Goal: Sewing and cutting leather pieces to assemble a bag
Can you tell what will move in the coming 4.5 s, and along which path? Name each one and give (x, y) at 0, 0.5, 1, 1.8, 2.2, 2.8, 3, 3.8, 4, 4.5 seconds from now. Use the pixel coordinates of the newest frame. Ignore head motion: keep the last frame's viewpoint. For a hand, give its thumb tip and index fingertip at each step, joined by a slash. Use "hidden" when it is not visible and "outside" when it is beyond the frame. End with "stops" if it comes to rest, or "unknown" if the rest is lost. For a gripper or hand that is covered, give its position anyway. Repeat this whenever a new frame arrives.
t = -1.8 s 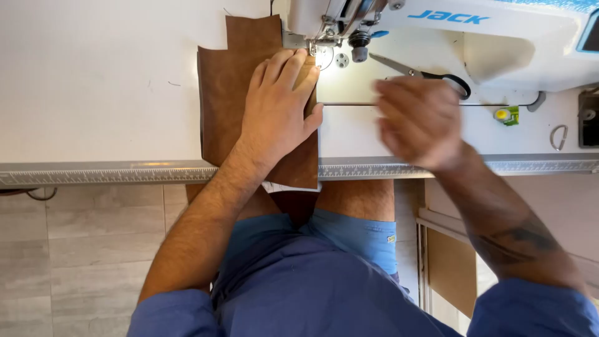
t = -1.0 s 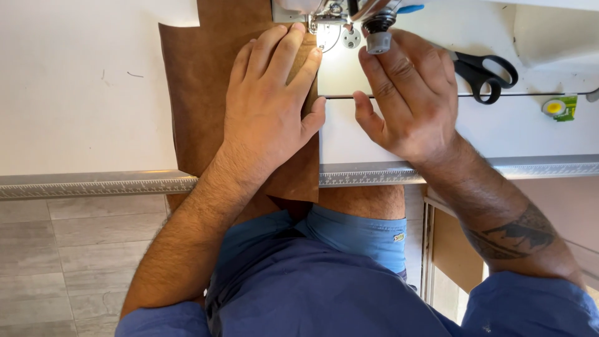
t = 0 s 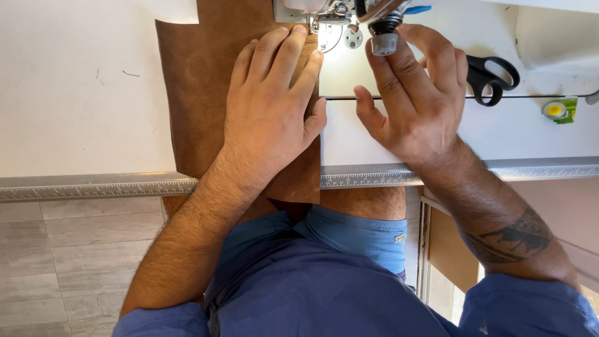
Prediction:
brown leather bag panel: (241, 98) (240, 99) (242, 95) (247, 97) (242, 93) (240, 79) stops
left hand: (319, 100)/(318, 53) (318, 97)/(317, 54) (323, 120)/(309, 64) (173, 20)/(168, 22) (182, 19)/(179, 21) outside outside outside (153, 2)/outside (159, 9)/outside
right hand: (359, 85)/(373, 43) (365, 85)/(371, 47) (356, 95)/(358, 73) (323, 136)/(319, 93) (320, 136)/(317, 90) (316, 132)/(319, 79) (329, 115)/(328, 89) (323, 123)/(320, 102) (321, 132)/(316, 102) (319, 132)/(318, 103)

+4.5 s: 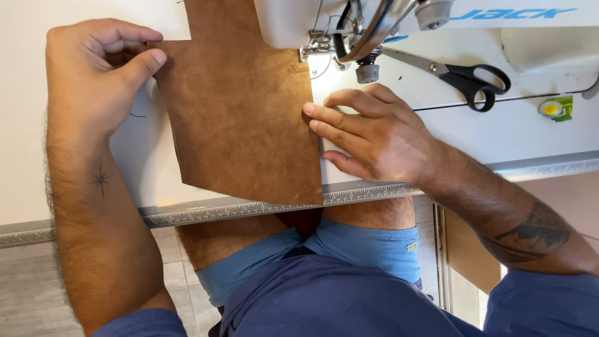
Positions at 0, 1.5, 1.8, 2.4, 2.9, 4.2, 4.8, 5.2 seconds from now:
brown leather bag panel: (241, 108) (234, 81) (235, 81) (234, 81) (234, 81) (231, 68) stops
left hand: (161, 52)/(161, 37) (157, 33)/(152, 28) (162, 39)/(144, 1) (159, 39)/outside (166, 68)/outside (157, 50)/(131, 28) (155, 63)/outside (163, 74)/outside
right hand: (320, 152)/(316, 124) (326, 130)/(320, 108) (323, 136)/(316, 111) (320, 137)/(312, 113) (320, 134)/(310, 110) (319, 143)/(313, 118) stops

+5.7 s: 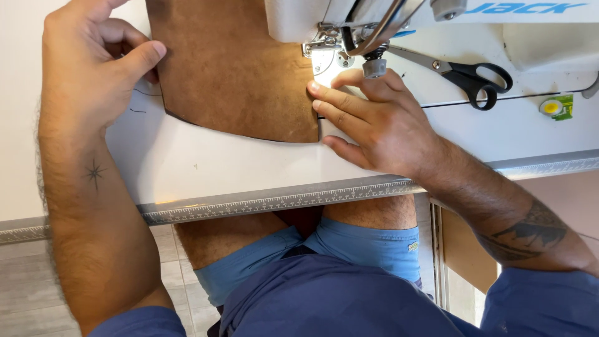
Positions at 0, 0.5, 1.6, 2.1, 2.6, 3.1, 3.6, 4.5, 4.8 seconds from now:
brown leather bag panel: (232, 56) (232, 49) (234, 51) (230, 52) (231, 46) (219, 37) (220, 27) stops
left hand: (158, 49)/outside (161, 42)/(135, 37) (168, 58)/outside (161, 31)/(145, 31) unknown
right hand: (321, 135)/(315, 100) (333, 121)/(328, 105) (324, 144)/(318, 124) (318, 145)/(312, 113) (318, 140)/(311, 98) (342, 115)/(326, 92) (325, 128)/(316, 105) (322, 130)/(315, 101) (321, 129)/(317, 93)

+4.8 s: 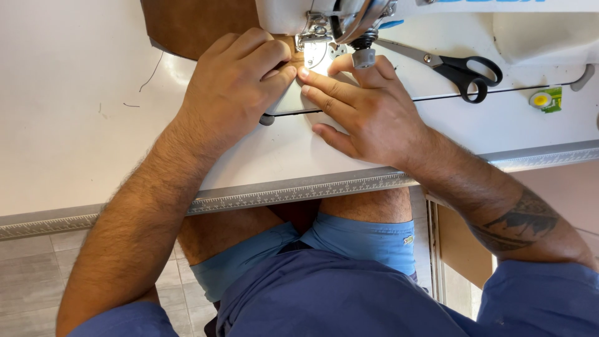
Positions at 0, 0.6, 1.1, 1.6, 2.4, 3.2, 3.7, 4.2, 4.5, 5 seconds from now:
brown leather bag panel: (204, 22) (202, 17) (202, 15) (200, 12) (198, 15) outside (147, 5) (71, 122) (65, 121) (117, 108)
black-handled scissors: (443, 64) (443, 64) (443, 64) (443, 64) (443, 64) (443, 64) (443, 64) (443, 64) (433, 75) (445, 56)
left hand: (292, 64)/(290, 66) (294, 55)/(281, 57) (284, 57)/(287, 53) (277, 55)/(283, 44) (273, 56)/(283, 41) (296, 38)/(304, 1) (276, 14)/(249, 18) (135, 62)/(107, 82) (194, 96)/(180, 86) (237, 102)/(235, 112)
right hand: (311, 123)/(306, 87) (325, 117)/(330, 93) (339, 103)/(347, 67) (339, 102)/(348, 67) (340, 108)/(350, 73) unknown

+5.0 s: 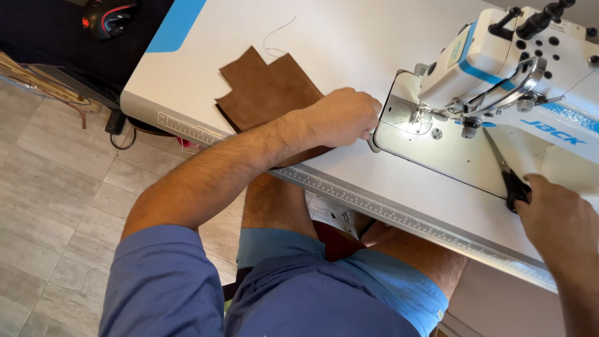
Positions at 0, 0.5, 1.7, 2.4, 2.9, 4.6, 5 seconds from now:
brown leather bag panel: (276, 101) (276, 101) (292, 117) (328, 164) stops
black-handled scissors: (508, 173) (416, 182) (428, 196) (438, 213) (434, 206) (453, 176) (500, 160)
left hand: (361, 131)/(356, 136) (382, 124)/(383, 119) (326, 81)/(299, 60) (393, 163)/(391, 168) (400, 142)/(406, 132) (318, 65)/(325, 60) (263, 149)/(315, 149)
right hand: (520, 203)/(528, 180) (411, 211)/(424, 196) (423, 223)/(435, 195) (428, 243)/(443, 211) (433, 235)/(438, 205) (463, 201)/(457, 182) (517, 189)/(519, 188)

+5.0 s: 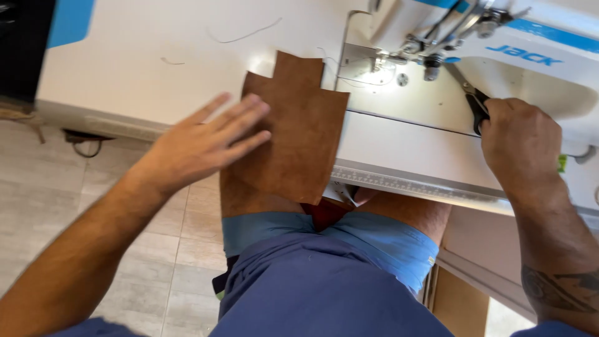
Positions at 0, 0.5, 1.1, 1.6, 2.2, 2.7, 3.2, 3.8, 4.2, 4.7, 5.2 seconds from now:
brown leather bag panel: (288, 133) (289, 147) (270, 104) (274, 99) (275, 101) (280, 103) (302, 107) (311, 118) (253, 84) outside outside
left hand: (210, 135)/(265, 124) (274, 94)/(272, 107) (219, 4)/outside (253, 86)/(247, 38) (183, 95)/(162, 62) (180, 98)/(165, 72) (220, 140)/(210, 81) (220, 189)/(158, 140) (108, 301)/(47, 291) outside unknown
right hand: (493, 123)/(495, 122) (345, 235)/(351, 150) (346, 120)/(356, 91) (297, 181)/(310, 115) (335, 181)/(353, 129) (333, 167)/(324, 110) (334, 153)/(334, 89) (344, 94)/(368, 59) (236, 39)/(237, 22) outside outside

